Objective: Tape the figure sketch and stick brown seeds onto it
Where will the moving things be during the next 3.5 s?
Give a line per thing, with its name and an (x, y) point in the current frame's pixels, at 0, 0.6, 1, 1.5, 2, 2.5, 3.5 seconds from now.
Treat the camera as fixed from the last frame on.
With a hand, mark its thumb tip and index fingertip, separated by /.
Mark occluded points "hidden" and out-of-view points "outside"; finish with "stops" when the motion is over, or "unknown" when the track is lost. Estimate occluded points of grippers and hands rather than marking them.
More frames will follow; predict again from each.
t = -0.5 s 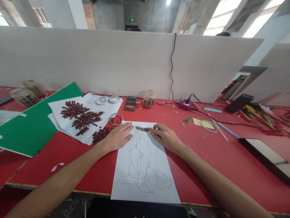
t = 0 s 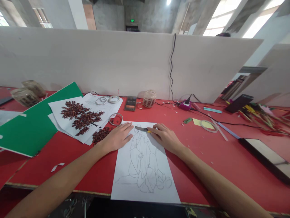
left hand: (133, 135)/(134, 127) (133, 135)/(134, 127) (133, 135)/(134, 127) (132, 135)/(134, 127) (137, 124)/(138, 127) stops
right hand: (152, 132)/(147, 129) (154, 129)/(150, 130) (154, 130)/(152, 131) (155, 130)/(152, 132) (157, 128)/(155, 131) stops

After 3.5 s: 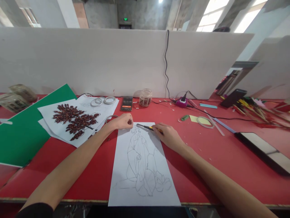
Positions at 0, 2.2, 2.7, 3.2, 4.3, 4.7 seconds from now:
yellow utility knife: (151, 128) (158, 122) (154, 121) (164, 127) (159, 123) (167, 120)
white paper with figure sketch: (142, 162) (142, 162) (142, 162) (141, 160) (144, 139) (144, 139)
right hand: (155, 128)/(152, 130) (161, 124)/(158, 123) (158, 126)/(155, 122) (145, 145)/(139, 132) (164, 123)/(162, 120) (171, 122)/(168, 120)

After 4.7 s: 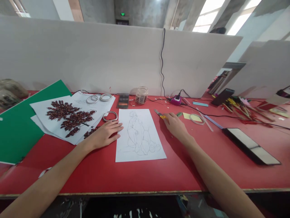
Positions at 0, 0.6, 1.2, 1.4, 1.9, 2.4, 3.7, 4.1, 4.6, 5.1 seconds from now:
yellow utility knife: (162, 117) (168, 121) stops
thin white tape roll: (110, 117) (110, 117) (110, 117) (110, 116) (117, 117) (127, 118) (125, 122) (126, 123) stops
left hand: (120, 136)/(124, 128) (121, 136)/(126, 128) (99, 117)/(104, 117) (106, 121)/(109, 120) (117, 121)/(117, 122) (129, 122)/(131, 122) (127, 126)/(129, 126) (127, 127)/(129, 128) stops
right hand: (165, 119)/(163, 117) (150, 126)/(146, 120) unknown

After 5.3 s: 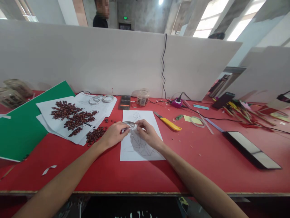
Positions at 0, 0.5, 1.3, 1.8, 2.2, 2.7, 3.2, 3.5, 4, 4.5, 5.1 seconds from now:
thin white tape roll: (129, 125) (129, 125) (129, 126) (125, 123) (122, 121) stops
left hand: (130, 129)/(132, 129) (132, 131)/(134, 131) (130, 130)/(132, 136) (126, 125)/(128, 129) (132, 129)/(132, 128) (130, 128)/(130, 131) stops
right hand: (137, 127)/(136, 125) (134, 131)/(134, 130) (134, 131)/(133, 132) (133, 133)/(132, 136) (134, 134)/(133, 131) (133, 131)/(134, 122) (133, 128)/(135, 130) (134, 126)/(135, 128) (135, 126)/(136, 123) (136, 128)/(134, 127) (136, 129)/(135, 129)

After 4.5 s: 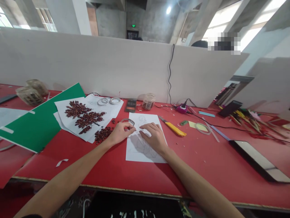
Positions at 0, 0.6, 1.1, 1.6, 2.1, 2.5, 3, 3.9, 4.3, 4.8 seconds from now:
short strip of white tape: (139, 130) (139, 132) (135, 149) (132, 149) stops
left hand: (136, 128)/(135, 131) (136, 128)/(135, 132) (127, 139)/(131, 140) (123, 142)/(131, 146) (122, 143)/(129, 146) (122, 143)/(129, 146) (122, 145)/(127, 151) (122, 146)/(129, 151) (122, 146)/(130, 150) (123, 146)/(128, 152)
right hand: (142, 131)/(140, 129) (142, 131)/(141, 131) (141, 150)/(139, 149) (136, 151)/(134, 151) stops

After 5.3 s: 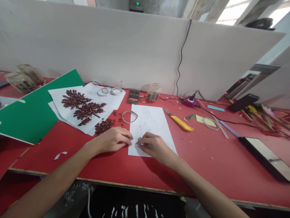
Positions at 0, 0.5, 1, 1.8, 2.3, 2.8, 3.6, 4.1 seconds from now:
thin white tape roll: (130, 116) (130, 116) (130, 116) (130, 116) (130, 116) (130, 116) (132, 117) (139, 119)
short strip of white tape: (135, 144) (135, 144) (135, 144) (135, 145) (137, 145) (142, 146) hidden hidden
left hand: (126, 140)/(131, 147) (126, 140)/(131, 146) (128, 145)/(133, 148) (128, 145)/(132, 147) (128, 145)/(133, 147) (129, 149)/(137, 147) (129, 123)/(130, 123) (140, 124)/(140, 125)
right hand: (141, 145)/(135, 145) (142, 145)/(135, 145) (142, 145)/(136, 145) (142, 146)/(136, 146) (143, 146)/(139, 147) (155, 139)/(151, 141) (156, 129)/(152, 129) (145, 129)/(140, 119)

